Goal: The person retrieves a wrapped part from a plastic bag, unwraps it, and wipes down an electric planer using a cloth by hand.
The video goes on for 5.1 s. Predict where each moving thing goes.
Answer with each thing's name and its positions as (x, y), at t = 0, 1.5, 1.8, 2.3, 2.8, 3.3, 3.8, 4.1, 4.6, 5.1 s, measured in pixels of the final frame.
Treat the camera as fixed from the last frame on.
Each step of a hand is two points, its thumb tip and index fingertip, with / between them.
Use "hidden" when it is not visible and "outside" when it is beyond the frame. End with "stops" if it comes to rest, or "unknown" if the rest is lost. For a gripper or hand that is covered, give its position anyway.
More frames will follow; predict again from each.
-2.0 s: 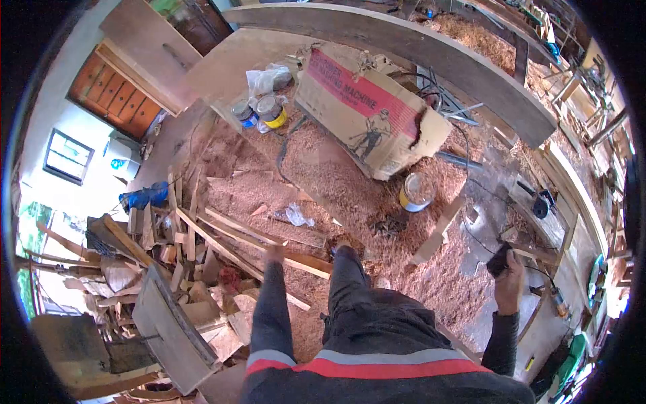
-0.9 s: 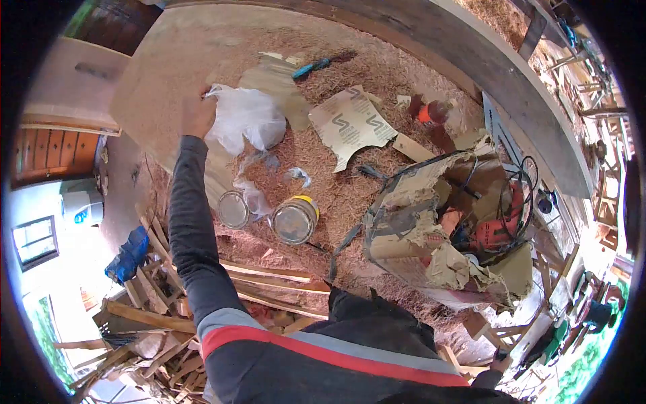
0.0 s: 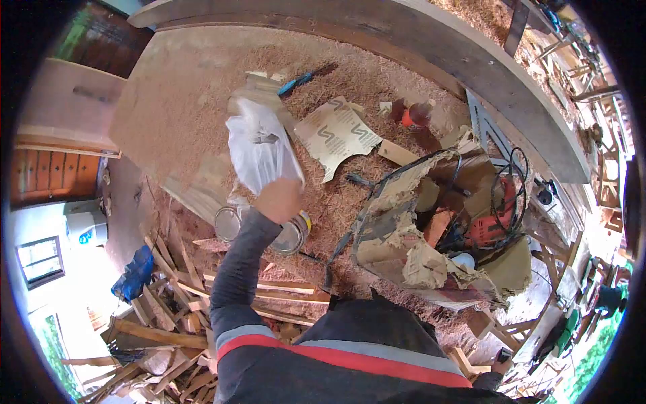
white plastic bag: (260, 148) (274, 160) (261, 143) (264, 149) (264, 155) (258, 157) (258, 157) (258, 157) (269, 164) (464, 352)
clear packet of grey nails: hidden hidden (274, 135) (274, 135) (265, 143) (212, 162) (166, 97) (218, 100) (252, 98) hidden
small black rectangular part: (504, 356) (492, 363) (494, 372) (485, 366) (474, 376) (483, 369) (475, 381) (473, 383) (469, 386) (466, 389)
left hand: (294, 192)/(290, 178) (267, 178)/(270, 163) (276, 139)/(265, 125) (267, 131)/(255, 120) (248, 138)/(247, 130) (182, 131)/(180, 133) (150, 76)/(142, 81) (204, 89)/(199, 87) (284, 157)/(283, 147) (478, 267)/(486, 253)
right hand: (501, 353)/(507, 350) (497, 358)/(497, 356) (503, 370)/(501, 366) (488, 364)/(489, 360) (480, 371)/(481, 369) (479, 367)/(485, 369) (475, 377)/(483, 377) (476, 382)/(483, 383) (469, 379)/(472, 378) (469, 394)/(470, 392)

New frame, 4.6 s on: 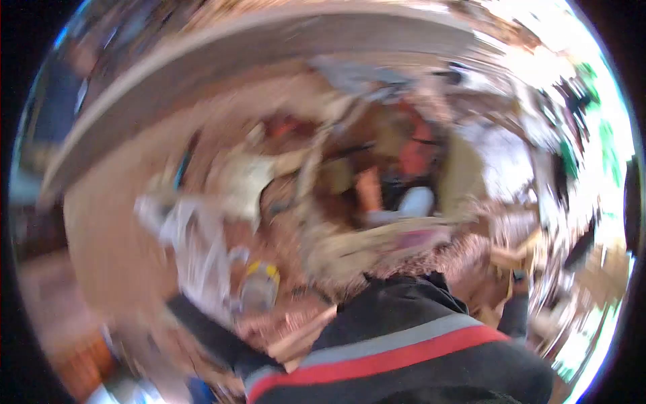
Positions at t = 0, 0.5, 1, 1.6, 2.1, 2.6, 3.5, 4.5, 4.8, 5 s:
white plastic bag: (202, 252) (466, 278) (601, 253) (568, 223) (554, 214) (593, 185) (607, 178) (599, 194) (594, 197) (595, 201)
small black rectangular part: (521, 276) (521, 280) (526, 316) (524, 320) (565, 273) (574, 231) (591, 236) hidden hidden hidden
left hand: (209, 238)/(202, 231) (412, 205)/(409, 189) (577, 254)/(579, 249) (558, 233)/(559, 226) (553, 199)/(553, 193) (589, 189)/(589, 185) (606, 173)/(606, 171) (600, 208)/(599, 207) (598, 194)/(598, 187) (596, 196)/(594, 192)
right hand: (514, 273)/(516, 269) (528, 282)/(526, 279) (529, 317)/(529, 314) (525, 323)/(526, 321) (567, 274)/(567, 272) (576, 230)/(575, 230) (592, 237)/(592, 235) (594, 199)/(593, 197) stops

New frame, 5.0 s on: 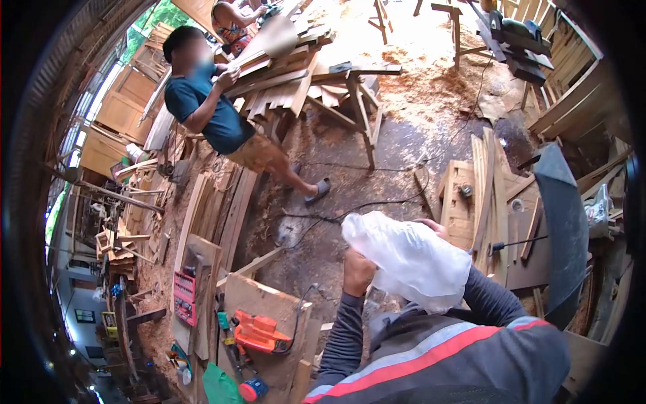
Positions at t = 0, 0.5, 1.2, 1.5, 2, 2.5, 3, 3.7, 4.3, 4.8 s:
white plastic bag: (409, 259) (377, 176) (314, 130) (306, 129) (314, 113) (310, 91) (299, 86) (292, 80) stops
small black rectangular part: hidden (484, 200) (331, 133) (325, 140) hidden hidden hidden hidden hidden hidden
left hand: (384, 252)/(374, 239) (350, 167)/(347, 163) (326, 142)/(319, 130) (299, 121)/(286, 114) (268, 62)/(263, 62) (248, 68)/(231, 70) (245, 58)/(232, 68) (248, 54)/(235, 58) (250, 60)/(233, 70) (250, 60)/(233, 70)
right hand: (422, 230)/(417, 226) (491, 188)/(485, 185) (328, 126)/(325, 132) (316, 138)/(316, 145) (321, 113)/(316, 121) (310, 89)/(310, 99) (299, 84)/(299, 92) (293, 78)/(290, 87) stops

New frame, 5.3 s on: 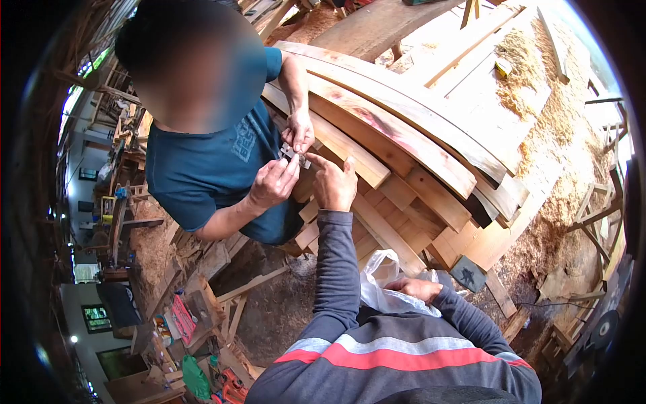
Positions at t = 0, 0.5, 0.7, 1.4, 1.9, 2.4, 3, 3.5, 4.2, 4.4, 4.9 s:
white plastic bag: (392, 288) (392, 287) (392, 287) (401, 328) (392, 337) (333, 381) (268, 402) outside outside outside outside
small black rectangular part: hidden hidden hidden hidden (389, 338) (349, 364) (291, 377) hidden hidden hidden outside
left hand: (348, 160)/(301, 155) (341, 159)/(293, 153) (356, 165)/(320, 157) (411, 356)/(409, 348) (342, 370)/(339, 360) outside outside outside outside outside outside
right hand: (391, 299)/(379, 297) (391, 299)/(379, 298) (393, 300)/(381, 297) (397, 331)/(391, 325) (385, 339)/(383, 332) (342, 367)/(342, 358) (295, 379)/(291, 377) (257, 389)/(258, 388) outside (233, 401)/(232, 402) outside

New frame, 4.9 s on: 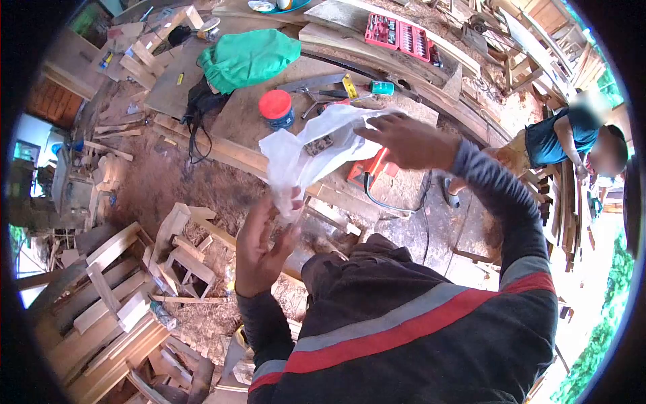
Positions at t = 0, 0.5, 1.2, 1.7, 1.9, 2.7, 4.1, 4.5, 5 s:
white plastic bag: (318, 146) (345, 141) (349, 111) (335, 121) (329, 114) (353, 111) (372, 106) (377, 161) (381, 176)
small black rectangular part: (319, 146) hidden hidden hidden hidden (346, 100) (363, 103) hidden hidden
left hand: (297, 230)/(283, 192) (319, 166)/(304, 132) (328, 137)/(337, 131) (316, 169)/(315, 140) (316, 166)/(320, 158) (349, 107)/(351, 97) (363, 115)/(361, 94) (360, 172)/(371, 162) (361, 195)/(369, 191)
right hand: (384, 157)/(355, 127) (371, 102)/(349, 83) (318, 158)/(301, 125) (320, 159)/(327, 152) (310, 144)/(320, 138) (358, 119)/(356, 121) (365, 143)/(370, 144) (375, 192)/(379, 179) (393, 145)/(391, 136)

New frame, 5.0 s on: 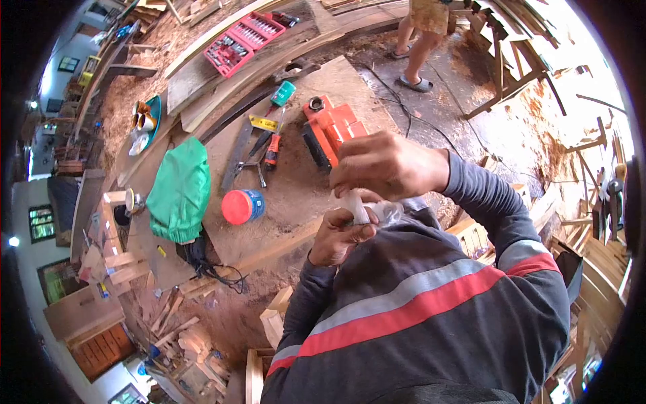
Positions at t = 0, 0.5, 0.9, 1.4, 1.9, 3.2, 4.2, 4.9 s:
white plastic bag: (368, 210) (339, 162) (404, 158) (455, 162) (480, 129) (416, 119) (368, 134) (377, 149)
left hand: (369, 231)/(372, 217) (320, 154)/(326, 152) (397, 150)/(393, 153) (459, 171)/(457, 163) (475, 138)/(473, 129) (409, 123)/(407, 117) (357, 117)/(355, 115) (376, 156)/(365, 130)
right hand: (349, 187)/(339, 183) (356, 181)/(360, 174) (411, 198)/(410, 189) (460, 159)/(465, 160) (494, 128)/(488, 111) (425, 124)/(407, 106) (375, 129)/(368, 127) (385, 148)/(379, 140)

